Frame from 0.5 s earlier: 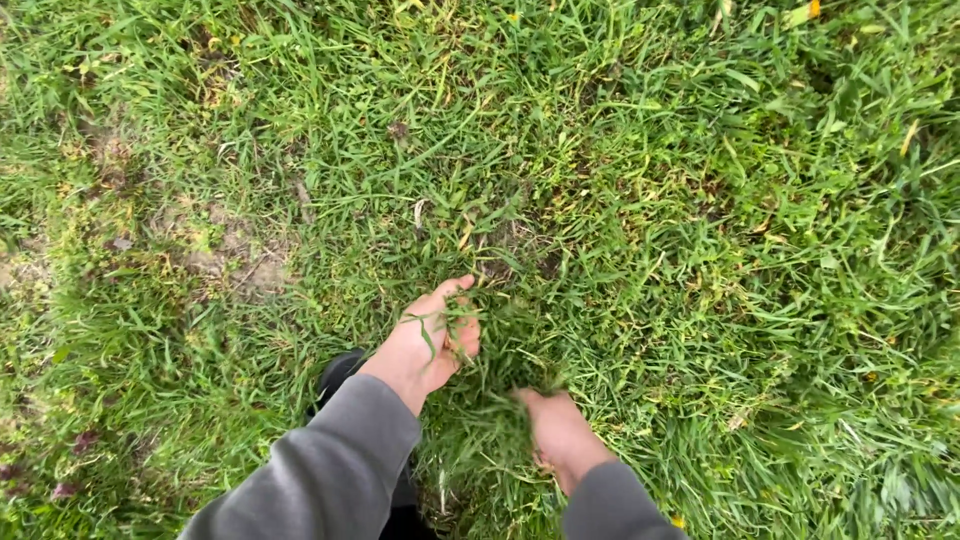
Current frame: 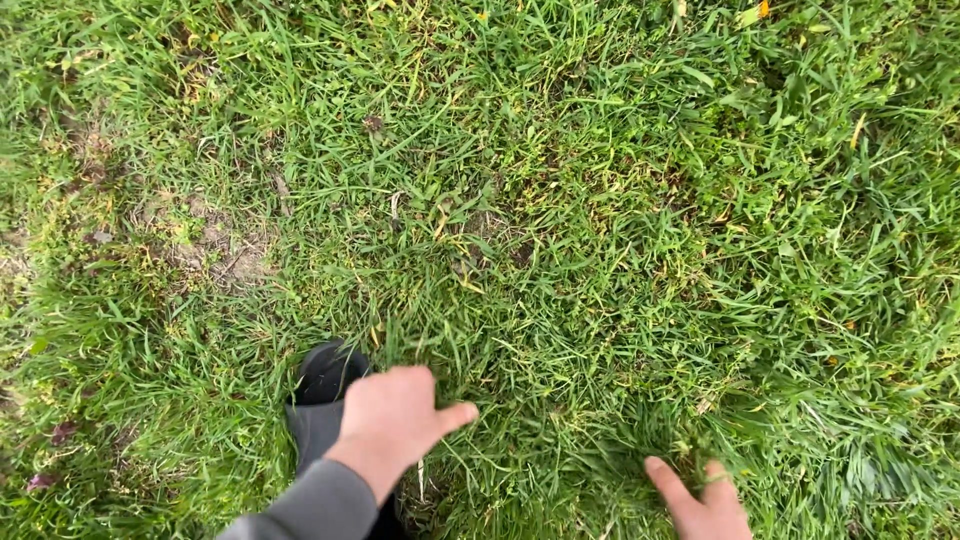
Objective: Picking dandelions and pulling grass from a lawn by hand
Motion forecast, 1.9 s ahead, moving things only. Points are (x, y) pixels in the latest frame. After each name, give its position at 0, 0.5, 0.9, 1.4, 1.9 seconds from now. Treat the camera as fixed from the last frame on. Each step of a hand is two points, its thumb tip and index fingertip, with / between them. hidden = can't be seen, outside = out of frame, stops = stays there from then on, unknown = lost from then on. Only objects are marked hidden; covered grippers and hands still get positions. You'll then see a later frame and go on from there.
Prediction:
bunch of green grass: (420, 354) (416, 353) (398, 361) (393, 289) (405, 298)
tuft of green grass: hidden hidden (471, 404) (456, 309) (466, 347)
left hand: (473, 404)/(421, 425) (438, 384)/(424, 402) (408, 375)/(416, 379) (419, 334)/(389, 310) (414, 306)/(411, 327)
right hand: (647, 462)/(686, 470) (458, 374)/(411, 444) (471, 411)/(456, 449) (440, 343)/(467, 352) (461, 354)/(451, 383)

